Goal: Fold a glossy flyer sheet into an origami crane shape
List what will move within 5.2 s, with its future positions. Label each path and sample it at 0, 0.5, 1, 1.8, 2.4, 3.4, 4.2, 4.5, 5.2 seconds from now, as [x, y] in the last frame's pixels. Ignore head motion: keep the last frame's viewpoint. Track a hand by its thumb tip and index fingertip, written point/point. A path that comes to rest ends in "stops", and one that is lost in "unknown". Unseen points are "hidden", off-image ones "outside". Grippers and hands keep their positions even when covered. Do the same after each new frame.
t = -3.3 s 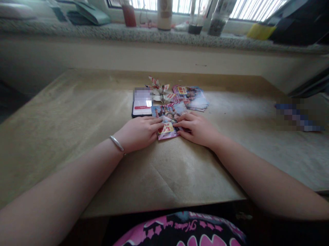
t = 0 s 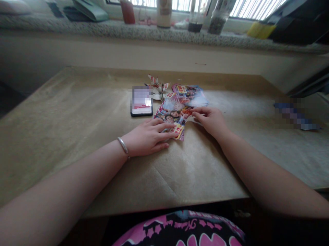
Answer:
folded glossy flyer sheet: [174, 118] [174, 117] [175, 117] [176, 118] [177, 121] [182, 122] [180, 121] [176, 120] [176, 120]
left hand: [169, 144]/[177, 135] [169, 144]/[177, 135] [169, 144]/[178, 135] [168, 141]/[174, 133] [171, 142]/[178, 119] [176, 136]/[181, 112] [180, 134]/[182, 103] [178, 128]/[178, 105] [180, 126]/[175, 117]
right hand: [192, 114]/[189, 113] [188, 112]/[192, 110] [186, 116]/[191, 115] [186, 124]/[189, 120] [185, 124]/[184, 118] unknown

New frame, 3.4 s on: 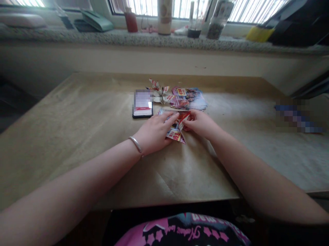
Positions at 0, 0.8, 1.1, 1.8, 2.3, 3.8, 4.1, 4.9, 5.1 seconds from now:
folded glossy flyer sheet: [178, 124] [176, 122] [173, 121] [172, 121] [173, 120] [175, 119] [176, 117] [178, 105] [176, 107]
left hand: [172, 136]/[178, 114] [176, 135]/[177, 106] [174, 130]/[174, 107] [176, 127]/[172, 119] [177, 123]/[174, 117] [176, 122]/[175, 121] [175, 121]/[174, 121] [172, 118]/[171, 120] [175, 122]/[174, 122]

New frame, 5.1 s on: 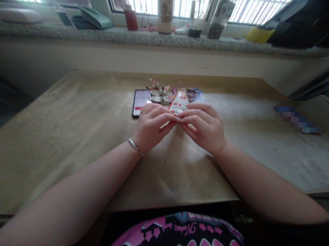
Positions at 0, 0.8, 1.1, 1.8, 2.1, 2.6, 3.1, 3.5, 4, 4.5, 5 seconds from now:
folded glossy flyer sheet: [178, 107] [178, 109] [179, 111] [178, 113] [178, 112] [177, 113] [177, 114] [176, 115] [177, 117] [175, 124] [176, 120]
left hand: [177, 122]/[176, 122] [175, 122]/[174, 123] [174, 122]/[174, 124] [175, 121]/[172, 124] [175, 121]/[173, 120] [171, 119]/[170, 119] [172, 119]/[170, 120] [175, 122]/[172, 124] stops
right hand: [182, 125]/[180, 126] [183, 124]/[182, 126] [183, 124]/[183, 126] [182, 122]/[181, 123] [184, 121]/[183, 124] [186, 121]/[186, 122] [186, 122]/[185, 123] [183, 123]/[182, 124] [181, 124]/[180, 126] stops

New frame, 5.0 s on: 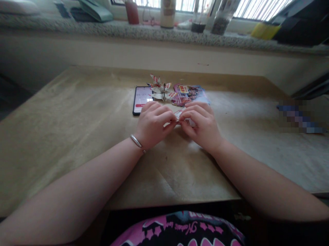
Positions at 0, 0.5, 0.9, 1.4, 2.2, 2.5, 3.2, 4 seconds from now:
folded glossy flyer sheet: [178, 117] [179, 113] [179, 113] [180, 111] stops
left hand: [179, 119]/[173, 122] [179, 120]/[173, 123] [178, 120]/[172, 124] [177, 120]/[173, 124] [176, 118]/[170, 124] [177, 119]/[171, 124] [175, 118]/[169, 122] [164, 115]/[164, 115]
right hand: [181, 120]/[181, 122] [183, 121]/[182, 123] [185, 119]/[184, 122] [186, 120]/[185, 123] [188, 119]/[187, 120] [185, 119]/[184, 121] [186, 120]/[185, 121] [188, 120]/[188, 122]

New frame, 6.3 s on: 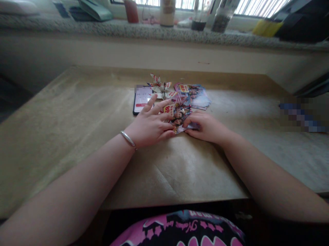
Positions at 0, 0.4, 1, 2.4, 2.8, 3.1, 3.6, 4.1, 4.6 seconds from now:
left hand: [173, 134]/[173, 130] [169, 129]/[172, 130] [173, 130]/[175, 130] [176, 131]/[180, 130] [177, 134]/[181, 131] stops
right hand: [188, 130]/[186, 130] [190, 129]/[188, 130] [188, 128]/[188, 128] [190, 127]/[187, 127] [187, 124]/[186, 125] [189, 118]/[188, 118] [190, 117]/[190, 117] [190, 113]/[191, 109] [188, 115]/[193, 117]

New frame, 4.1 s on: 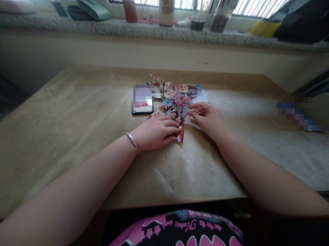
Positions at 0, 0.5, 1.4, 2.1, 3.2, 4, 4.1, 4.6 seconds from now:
left hand: [177, 138]/[181, 132] [175, 138]/[181, 132] [173, 137]/[182, 128] [175, 136]/[182, 128] [174, 135]/[182, 117] [173, 134]/[180, 100] [173, 134]/[179, 99] [177, 129]/[174, 92]
right hand: [188, 113]/[189, 108] [187, 114]/[192, 117] [186, 115]/[195, 109] [183, 118]/[189, 110] [186, 119]/[188, 119] [184, 122]/[183, 119] [184, 121]/[184, 120] [184, 116]/[188, 114]

